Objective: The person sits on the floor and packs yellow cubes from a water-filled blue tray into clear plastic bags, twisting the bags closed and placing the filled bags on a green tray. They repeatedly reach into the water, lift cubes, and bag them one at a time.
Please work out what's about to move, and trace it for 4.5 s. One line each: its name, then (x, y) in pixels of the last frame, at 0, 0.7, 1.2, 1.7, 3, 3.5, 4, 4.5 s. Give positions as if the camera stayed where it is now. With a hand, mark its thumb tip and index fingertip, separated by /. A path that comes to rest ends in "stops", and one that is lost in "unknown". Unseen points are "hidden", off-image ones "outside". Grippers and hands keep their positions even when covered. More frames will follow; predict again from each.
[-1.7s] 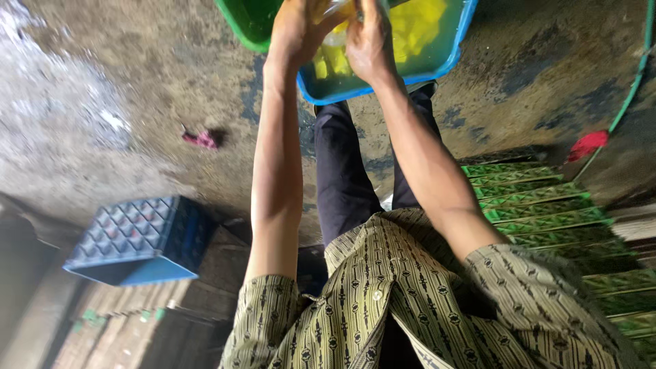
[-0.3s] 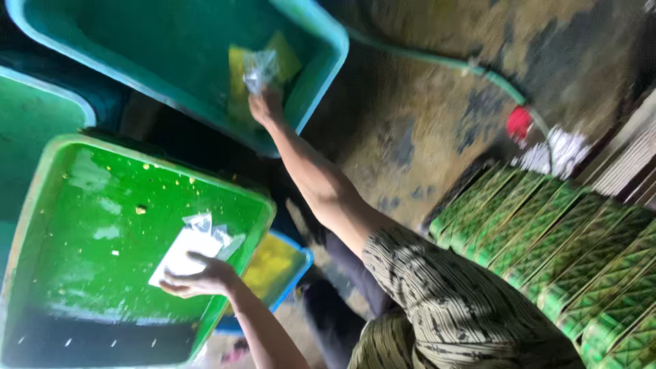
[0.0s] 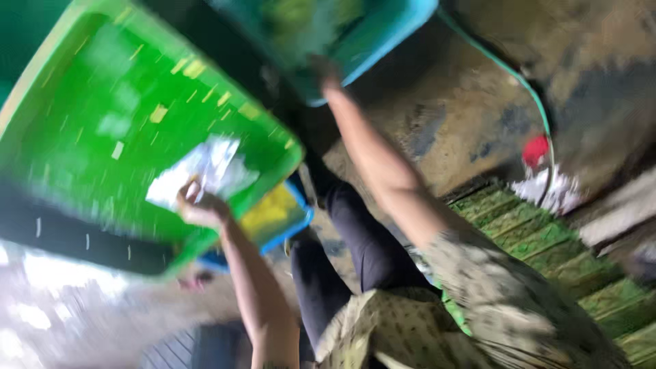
clear plastic bag: (195, 174) (150, 231) (139, 290) (236, 268) (231, 240) hidden hidden hidden
left hand: (183, 177)/(183, 175) (135, 245)/(138, 254) (137, 296)/(133, 288) (235, 274)/(229, 271) (208, 263)/(188, 254) unknown
right hand: (295, 53)/(300, 37) (182, 222)/(152, 222) (156, 275)/(133, 271) (254, 271)/(263, 266) (250, 201)/(239, 189) unknown

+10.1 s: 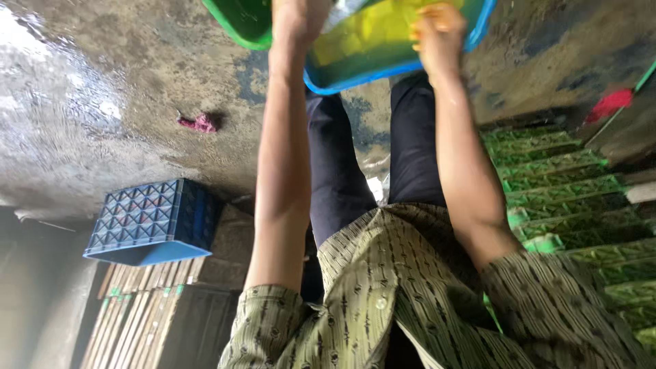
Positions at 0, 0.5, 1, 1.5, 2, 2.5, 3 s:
handful of yellow cubes: hidden hidden hidden hidden (343, 33) (357, 30) (356, 30)

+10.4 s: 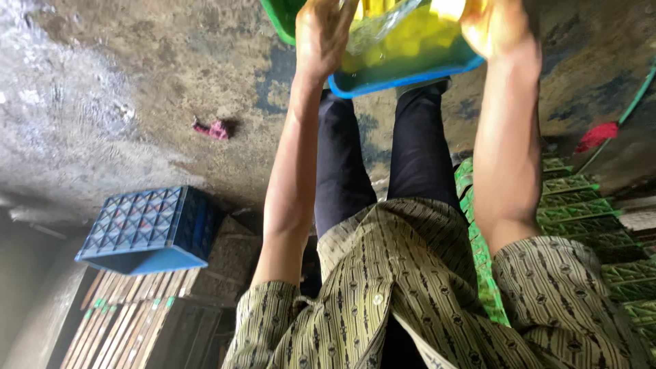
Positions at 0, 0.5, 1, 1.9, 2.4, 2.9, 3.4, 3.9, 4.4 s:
clear plastic bag: (376, 23) (343, 16) (368, 14) outside hidden hidden hidden hidden hidden
handful of yellow cubes: (451, 9) (376, 16) hidden hidden hidden hidden hidden hidden hidden
left hand: (354, 0)/(342, 7) (341, 20)/outside unknown
right hand: (457, 3)/outside (363, 14)/outside (386, 23)/(389, 10) outside unknown

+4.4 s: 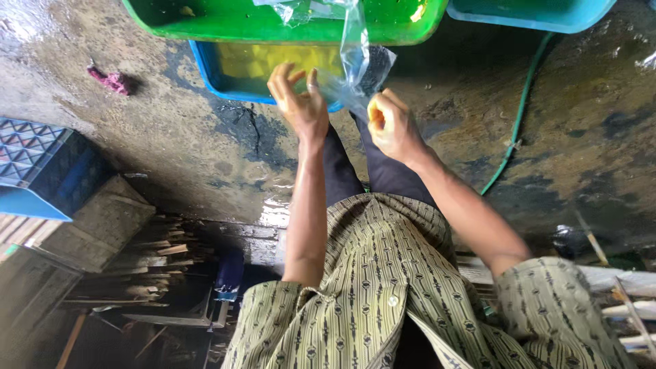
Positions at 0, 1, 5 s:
clear plastic bag: (357, 74) (311, 117) hidden
left hand: (326, 80)/(313, 69) (287, 112)/(277, 81) (308, 80)/(306, 78)
right hand: (386, 103)/(388, 103) (340, 115)/(331, 95) (326, 73)/(334, 65)

